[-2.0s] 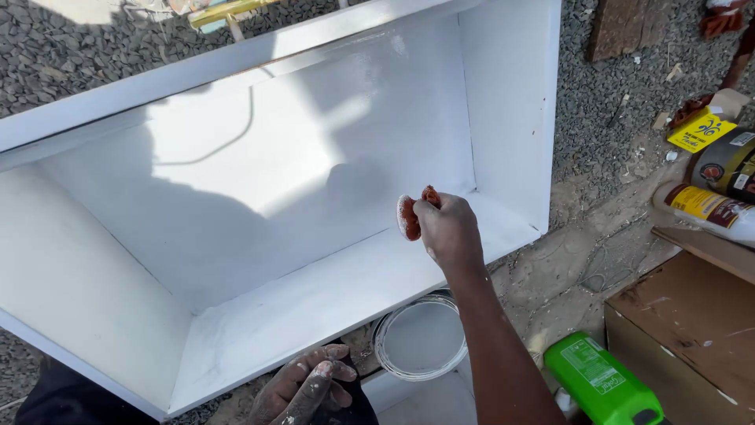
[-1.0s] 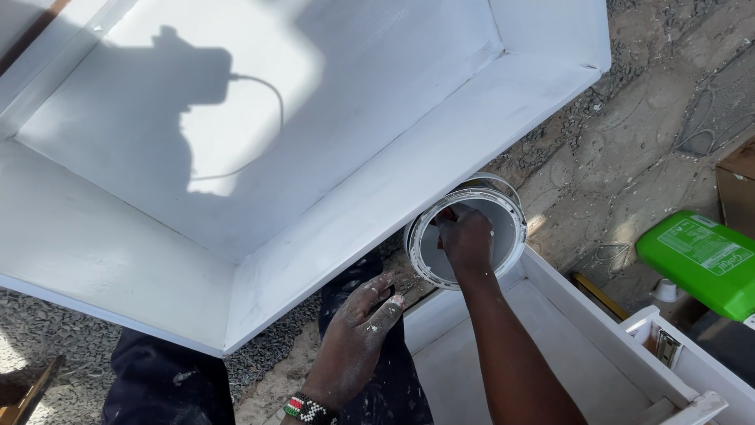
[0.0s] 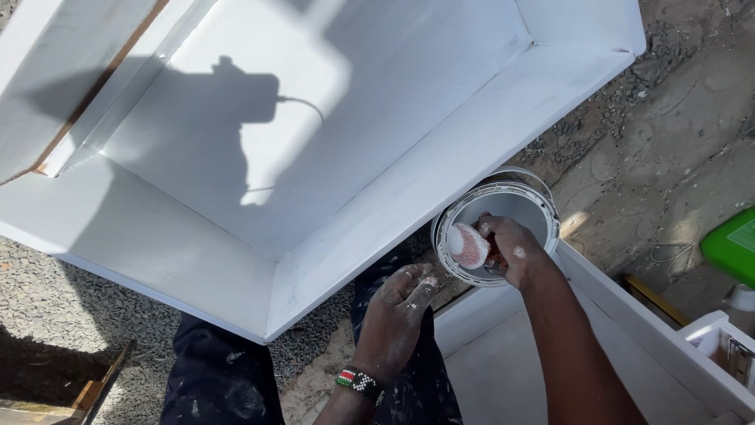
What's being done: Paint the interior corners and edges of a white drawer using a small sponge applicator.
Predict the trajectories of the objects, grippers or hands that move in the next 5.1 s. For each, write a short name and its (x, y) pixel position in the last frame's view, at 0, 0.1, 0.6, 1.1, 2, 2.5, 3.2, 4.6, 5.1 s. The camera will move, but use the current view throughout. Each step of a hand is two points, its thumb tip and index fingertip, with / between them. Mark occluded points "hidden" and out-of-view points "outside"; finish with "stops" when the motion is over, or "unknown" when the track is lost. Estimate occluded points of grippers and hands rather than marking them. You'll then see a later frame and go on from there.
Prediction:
red-orange sponge applicator with white paint: (473, 246) (481, 244) (477, 215) (477, 240) (629, 49) (495, 165) hidden hidden (335, 277)
left hand: (432, 281)/(435, 272) (433, 280)/(438, 273) (431, 283)/(427, 259) (424, 278)/(436, 263) (397, 207)/(427, 200) (379, 221)/(407, 219) (391, 213)/(413, 193) (299, 210)/(320, 212) (267, 222)/(289, 221)
right hand: (484, 236)/(493, 235) (488, 230)/(504, 231) (472, 213)/(462, 222) (487, 228)/(493, 229) (637, 41)/(654, 29) (536, 180)/(503, 151) (523, 70)/(517, 74) (443, 170)/(444, 183) (371, 275)/(361, 271)

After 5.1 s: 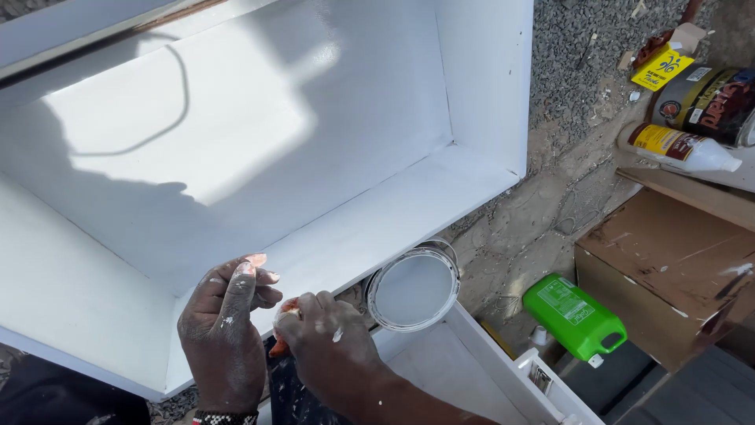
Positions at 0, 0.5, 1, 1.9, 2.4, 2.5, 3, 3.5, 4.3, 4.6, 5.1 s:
red-orange sponge applicator with white paint: (285, 321) (529, 177) (375, 314) (394, 282) (402, 296) (399, 290) (418, 255) (326, 202) (405, 156) (434, 139) (356, 200)
left hand: (248, 267)/(268, 267) (284, 278)/(298, 276) (286, 289)/(299, 305) (364, 331)/(361, 317) (357, 326)/(353, 314) (355, 325)/(352, 314) (290, 290)/(306, 288) (260, 264)/(281, 261) (230, 251)/(253, 251) (222, 259)/(245, 258) (144, 253)/(171, 248)
right hand: (321, 320)/(313, 316) (530, 181)/(533, 180) (376, 323)/(377, 308) (406, 280)/(406, 280) (407, 284)/(418, 288) (400, 279)/(416, 285) (430, 247)/(426, 246) (338, 203)/(338, 201) (313, 231)/(312, 229) (442, 149)/(445, 154) (330, 221)/(324, 234)

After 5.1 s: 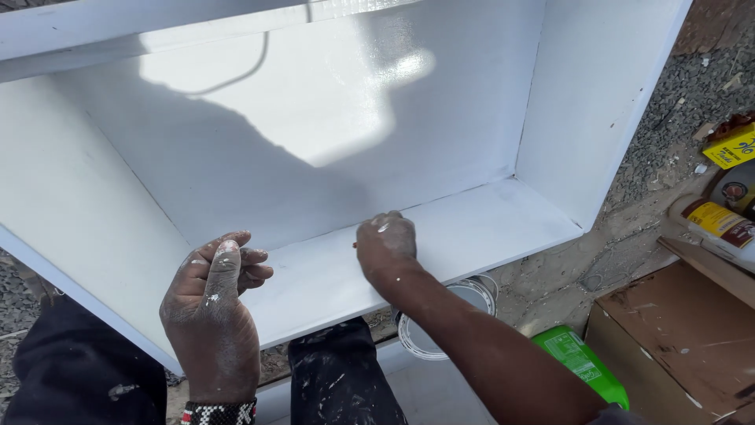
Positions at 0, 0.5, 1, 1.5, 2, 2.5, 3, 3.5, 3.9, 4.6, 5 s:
red-orange sponge applicator with white paint: (415, 224) (295, 288) (424, 330) (425, 299) (423, 324) (431, 341) (232, 278) (248, 273) (209, 271) (166, 337) (310, 298)
left hand: (227, 245)/(252, 245) (141, 263)/(168, 257) (362, 354)/(369, 364) (377, 364)/(374, 336) (357, 342)/(368, 349) (374, 390)/outside (311, 368)/outside (267, 372)/outside (239, 370)/(234, 413) (58, 308)/(140, 304) (18, 294)/(88, 292)
right hand: (378, 235)/(367, 246) (316, 285)/(305, 296) (425, 331)/(422, 325) (423, 298)/(413, 294) (430, 322)/(427, 314) (436, 326)/(441, 330) (249, 280)/(252, 284) (256, 273)/(263, 273) (229, 273)/(224, 284) (186, 335)/(193, 330) (334, 303)/(328, 301)

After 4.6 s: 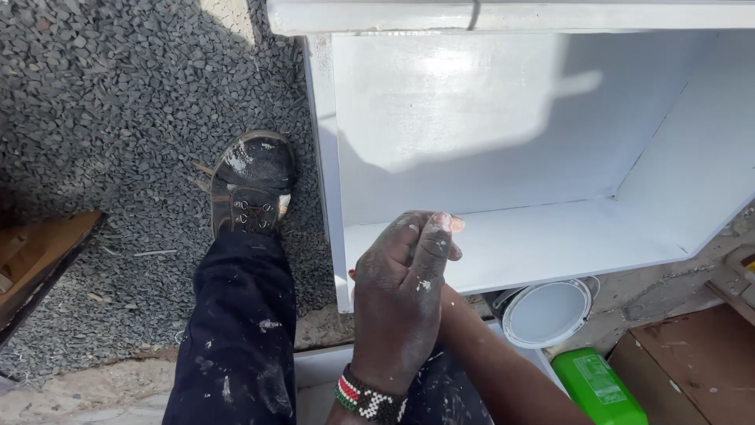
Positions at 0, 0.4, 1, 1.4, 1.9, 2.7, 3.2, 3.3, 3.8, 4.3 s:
red-orange sponge applicator with white paint: (353, 275) (449, 268) (359, 303) (635, 288) (541, 305) (404, 276) (539, 318) (526, 300) (520, 295) (520, 314)
left hand: (444, 221)/(467, 232) (414, 206)/(436, 216) (416, 211)/(433, 226) (520, 274)/(512, 281) (538, 325)/(526, 322) (477, 216)/(482, 228) (536, 346)/(522, 335) (521, 347)/(501, 328) (516, 340)/(496, 314) (512, 337)/(494, 313)
right hand: (365, 277)/(380, 273) (474, 275)/(462, 274) (373, 320)/(372, 306) (614, 300)/(635, 292) (547, 311)/(538, 306) (422, 281)/(415, 284) (543, 320)/(536, 314) (529, 303)/(525, 296) (523, 292)/(518, 292) (529, 310)/(534, 315)

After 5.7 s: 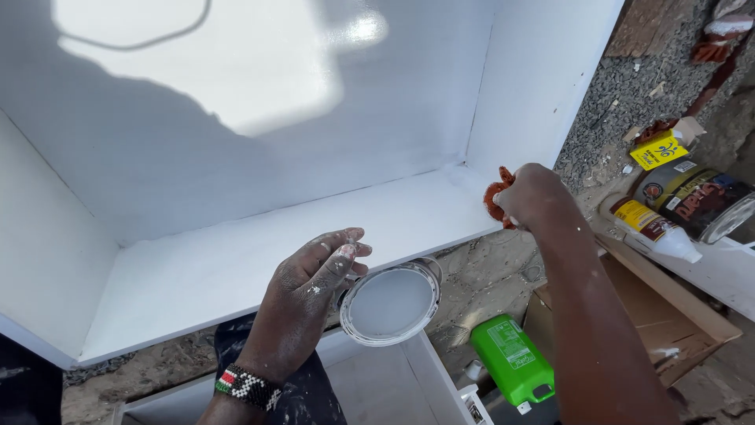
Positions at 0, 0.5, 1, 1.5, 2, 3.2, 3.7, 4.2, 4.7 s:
red-orange sponge applicator with white paint: (499, 199) (491, 207) (452, 187) (413, 168) hidden (561, 244) (414, 271) (399, 315) (378, 280)
left hand: (348, 251)/(370, 247) (315, 237)/(339, 223) (308, 241)/(333, 228) (296, 228)/(321, 214) (299, 241)/(327, 237) (317, 289)/(339, 290) (305, 283)/(325, 274) (326, 333)/(342, 323) (335, 352)/(329, 321)
right hand: (509, 206)/(508, 202) (489, 191)/(499, 194) (464, 174)/(466, 164) (431, 162)/(435, 153) (459, 169)/(457, 175) (558, 243)/(569, 235) (419, 287)/(428, 265) (416, 321)/(416, 304) (374, 279)/(364, 280)

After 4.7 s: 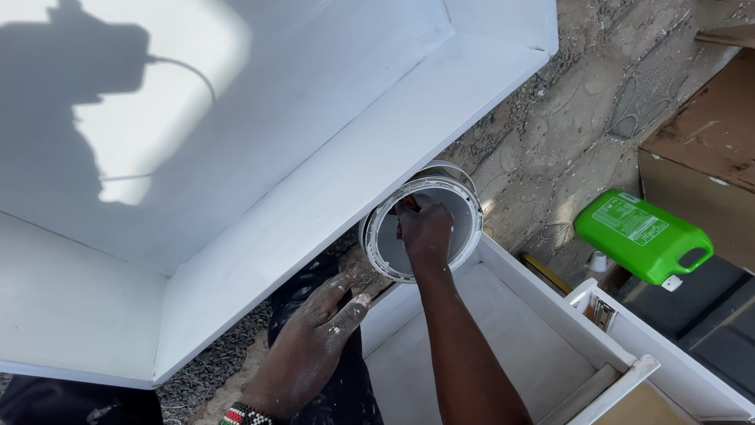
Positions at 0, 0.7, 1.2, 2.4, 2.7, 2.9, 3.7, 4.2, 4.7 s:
red-orange sponge applicator with white paint: (407, 210) (403, 232) (412, 256) (436, 49) (517, 77) (480, 72) (434, 273) (402, 210) (399, 232)
left hand: (362, 301)/(356, 271) (359, 278)/(374, 261) (341, 258)/(364, 247) (264, 211)/(297, 190) (259, 216)/(296, 197) (251, 222)/(289, 206) (350, 275)/(378, 265) (368, 289)/(363, 275) (343, 279)/(356, 313)
right hand: (402, 210)/(393, 215) (412, 226)/(411, 229) (421, 242)/(422, 242) (446, 42)/(459, 36) (529, 67)/(507, 81) (503, 49)/(466, 61) (438, 259)/(436, 270) (400, 215)/(390, 217) (411, 231)/(407, 225)

